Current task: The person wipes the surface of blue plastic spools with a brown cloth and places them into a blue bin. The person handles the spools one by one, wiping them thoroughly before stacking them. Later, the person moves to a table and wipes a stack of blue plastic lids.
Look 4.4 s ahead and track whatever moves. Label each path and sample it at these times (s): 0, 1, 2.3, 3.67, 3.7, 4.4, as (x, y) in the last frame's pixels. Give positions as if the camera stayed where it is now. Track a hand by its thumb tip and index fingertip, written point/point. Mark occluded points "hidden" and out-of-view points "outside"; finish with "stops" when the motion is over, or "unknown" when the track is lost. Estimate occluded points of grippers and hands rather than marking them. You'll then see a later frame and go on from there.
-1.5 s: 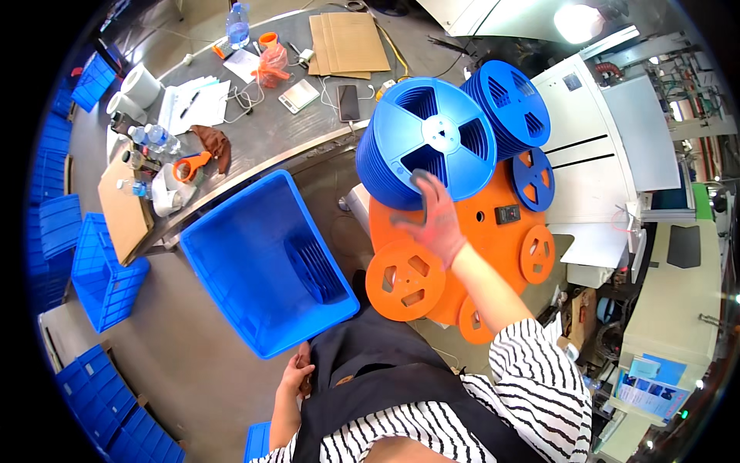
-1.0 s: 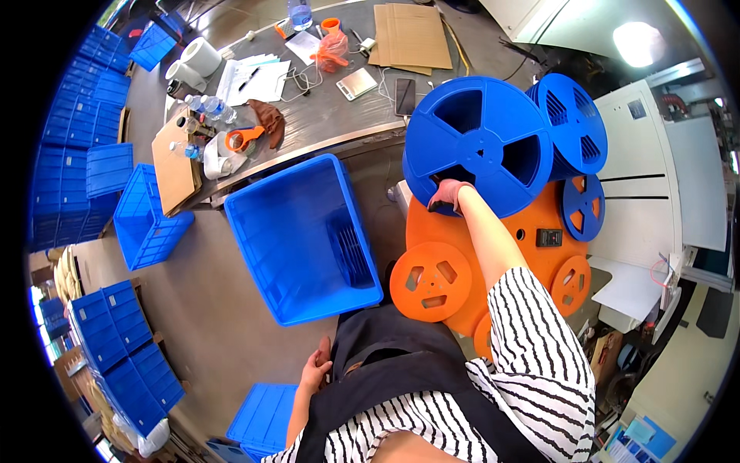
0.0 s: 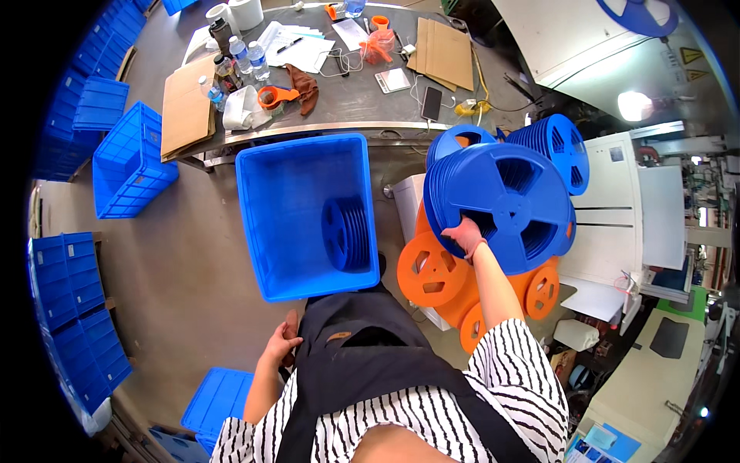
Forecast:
brown cloth: (291, 328) (281, 239) (320, 287) (255, 287) (261, 284) (310, 260)
stack of blue spools: (499, 206) (390, 271) (397, 288) (400, 298) (401, 298) (415, 291)
blue plastic spool: (511, 213) (381, 266) (385, 266) (257, 264) (260, 263) hidden
blue plastic spool: hidden hidden hidden (393, 282) (395, 281) (416, 280)
left hand: (302, 341)/(285, 322) (293, 273)/(290, 246) (328, 337)/(338, 315) (247, 283)/(256, 275) (253, 278)/(261, 271) (302, 269)/(304, 253)
right hand: (443, 232)/(451, 220) (480, 314)/(455, 290) (478, 308)/(459, 284) (467, 312)/(444, 287) (466, 312)/(443, 288) (509, 329)/(483, 303)

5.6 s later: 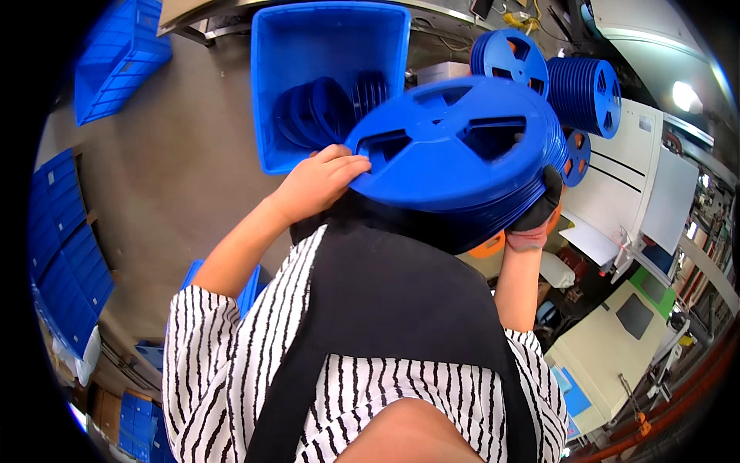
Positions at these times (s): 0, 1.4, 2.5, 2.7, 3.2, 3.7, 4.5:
brown cloth: hidden (284, 189) (361, 144) (348, 152) (292, 191) (312, 161) (413, 74)
stack of blue spools: (457, 162) (464, 173) (480, 167) (474, 171) (484, 183) (480, 181) (479, 168)
blue plastic spool: (442, 127) (322, 100) (350, 109) (350, 109) hidden hidden hidden
blue plastic spool: hidden (454, 153) (473, 143) (465, 141) (355, 92) (344, 106) (344, 109)
left hand: (347, 181)/(367, 163) (267, 152)/(276, 145) (377, 196)/(409, 175) (365, 181)/(390, 170) (284, 152)/(295, 142) (323, 131)/(323, 128) (428, 139)/(452, 108)
right hand: (551, 164)/(523, 140) (529, 195)/(503, 167) (567, 216)/(547, 179) (562, 197)/(538, 159) (545, 207)/(525, 173) (535, 201)/(517, 179) (562, 253)/(546, 209)

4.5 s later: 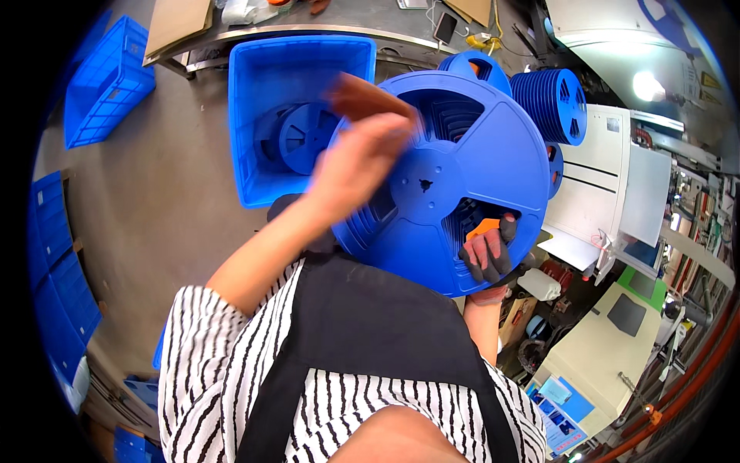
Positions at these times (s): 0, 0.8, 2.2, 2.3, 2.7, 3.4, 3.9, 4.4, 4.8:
brown cloth: (368, 102) (271, 188) (271, 204) (281, 194) (299, 174) (362, 178) (275, 204) (267, 189) (290, 173)
stack of blue spools: (439, 185) (434, 190) (446, 201) (447, 200) (457, 189) (447, 194) (450, 213) (446, 203) (453, 196)
blue plastic spool: (425, 184) (426, 180) (306, 126) (304, 134) (315, 136) (315, 136) hidden hidden hidden
blue plastic spool: hidden hidden (434, 183) (434, 183) (453, 180) (438, 169) (329, 128) (303, 127) (319, 134)
left hand: (385, 161)/(404, 130) (324, 209)/(348, 176) (272, 169)/(279, 163) (285, 163)/(291, 159) (296, 163)/(296, 142) (345, 225)/(371, 210) (261, 173)/(271, 164) (265, 166)/(271, 158) (288, 163)/(285, 147)
right hand: (531, 257)/(509, 216) (526, 250)/(503, 211) (503, 217)/(481, 194) (501, 217)/(479, 195) (535, 251)/(519, 223) (538, 218)/(516, 183) (505, 214)/(483, 192) (499, 213)/(480, 197) (513, 227)/(493, 209)

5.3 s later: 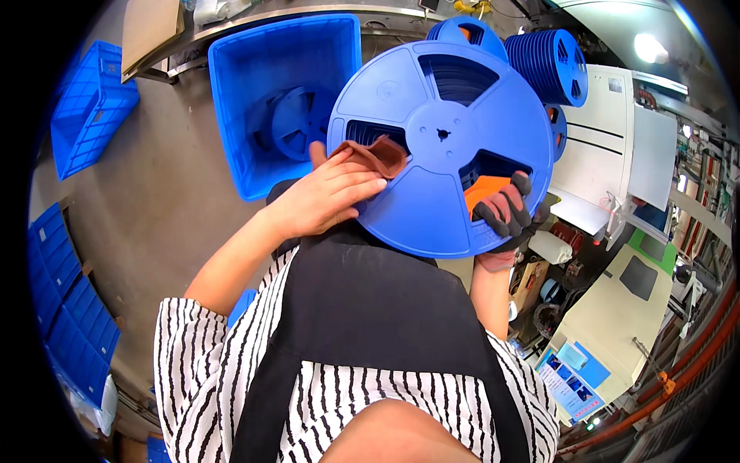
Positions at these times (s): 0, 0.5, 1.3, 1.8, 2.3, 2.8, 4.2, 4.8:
brown cloth: (370, 156) (354, 157) (275, 178) (276, 174) (363, 164) (343, 190) (339, 129) (349, 159)
stack of blue spools: (442, 148) (452, 179) (450, 177) (453, 175) (447, 153) (465, 171) (448, 140) (444, 147)
blue plastic spool: (442, 135) (434, 141) (309, 114) (307, 122) (307, 122) hidden hidden hidden
blue plastic spool: hidden hidden (436, 160) (440, 160) (444, 137) (387, 106) (303, 120) (303, 120)
blue plastic spool: hidden hidden hidden hidden hidden (452, 164) (449, 128) (430, 124)
left hand: (354, 214)/(381, 186) (335, 190)/(355, 173) (261, 164)/(266, 153) (275, 162)/(275, 154) (346, 213)/(375, 188) (312, 186)/(319, 166) (322, 171)/(347, 150) (343, 190)/(361, 174)
right hand: (543, 205)/(525, 182) (543, 160)/(510, 134) (502, 185)/(483, 171) (508, 200)/(489, 183) (548, 205)/(534, 188) (527, 160)/(496, 136) (546, 204)/(530, 175) (554, 165)/(516, 130)

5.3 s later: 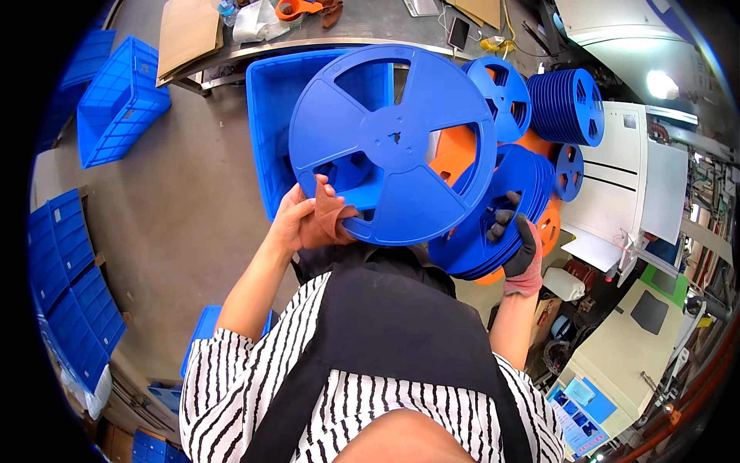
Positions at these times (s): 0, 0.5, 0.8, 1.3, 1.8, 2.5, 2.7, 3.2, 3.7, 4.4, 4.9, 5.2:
brown cloth: (327, 220) (317, 208) (320, 205) (400, 187) (370, 193) (328, 208) (330, 206) (342, 185) (393, 180) (320, 220) (316, 203) (321, 174)
stack of blue spools: (495, 213) (476, 204) (476, 203) (470, 184) (489, 210) (491, 205) (489, 211) (497, 185) (481, 175) hidden hidden hidden
blue plastic spool: (394, 138) (333, 153) (348, 154) (347, 162) (347, 162) hidden hidden hidden hidden hidden hidden hidden
blue plastic spool: (483, 204) (464, 194) (462, 194) (470, 176) (467, 176) (384, 154) (347, 157) (345, 157) (345, 157) hidden hidden hidden
blue plastic spool: hidden hidden hidden hidden hidden (482, 196) (479, 202) (496, 177) (483, 167) (376, 158) (341, 164) (342, 155)
blue plastic spool: hidden hidden hidden hidden hidden hidden hidden hidden hidden (499, 186) (480, 196) (485, 177)
left hand: (318, 200)/(324, 178) (306, 196)/(308, 180) (317, 191)/(319, 176) (385, 234)/(414, 217) (369, 217)/(387, 201) (316, 195)/(322, 184) (325, 186)/(327, 176) (334, 185)/(340, 164) (386, 216)/(410, 204) (305, 205)/(315, 192) (314, 184)/(316, 176) (318, 176)/(320, 160)
right hand: (522, 218)/(511, 198) (515, 218)/(505, 201) (519, 220)/(504, 203) (562, 241)/(546, 205) (569, 204)/(537, 176) (534, 211)/(515, 195) (531, 213)/(512, 198) (573, 246)/(553, 211) (578, 231)/(556, 193) (554, 219)/(531, 198) (518, 219)/(509, 209) (547, 233)/(533, 216)

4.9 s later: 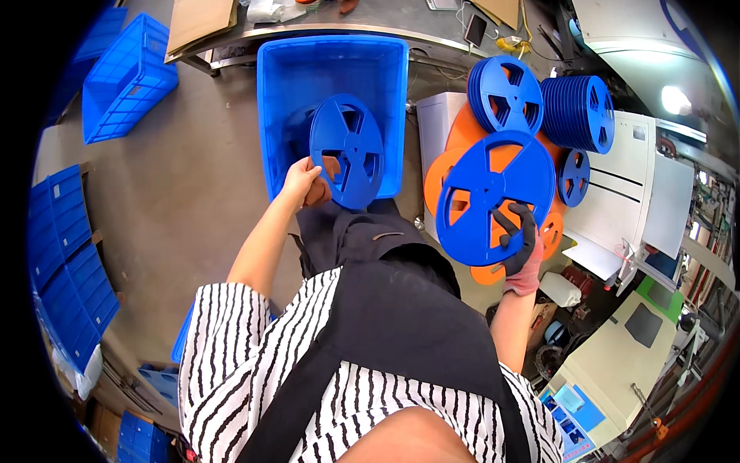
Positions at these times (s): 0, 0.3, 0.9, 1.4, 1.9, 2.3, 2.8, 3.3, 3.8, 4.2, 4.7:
brown cloth: (320, 188) (329, 157) (386, 159) (342, 213) (320, 200) (330, 179) (292, 146) (287, 134) (284, 137) (296, 143) (302, 140)
blue plastic spool: (490, 191) (497, 173) (480, 150) (422, 162) (382, 143) (353, 145) (350, 156) (361, 154) hidden hidden hidden
stack of blue spools: (334, 137) (334, 137) (334, 137) (334, 137) (334, 137) (334, 137) (337, 133) (342, 136) (345, 135) (353, 141) (351, 136)
left hand: (319, 168)/(323, 160) (325, 159)/(329, 143) (382, 194)/(406, 182) (335, 184)/(344, 174) (309, 179)/(314, 169) (325, 172)/(324, 168) (284, 130)/(280, 128) (297, 107)/(288, 132) (303, 113)/(287, 134) (312, 126)/(305, 126) (312, 125)/(309, 127)
right hand: (528, 218)/(518, 207) (556, 233)/(542, 216) (568, 210)/(540, 178) (554, 212)/(524, 188) (513, 177)/(484, 165) (380, 165)/(379, 159) (370, 154)/(383, 154) (365, 153)/(380, 144) (366, 149)/(376, 146) (390, 113)/(397, 110) (346, 107)/(349, 110)

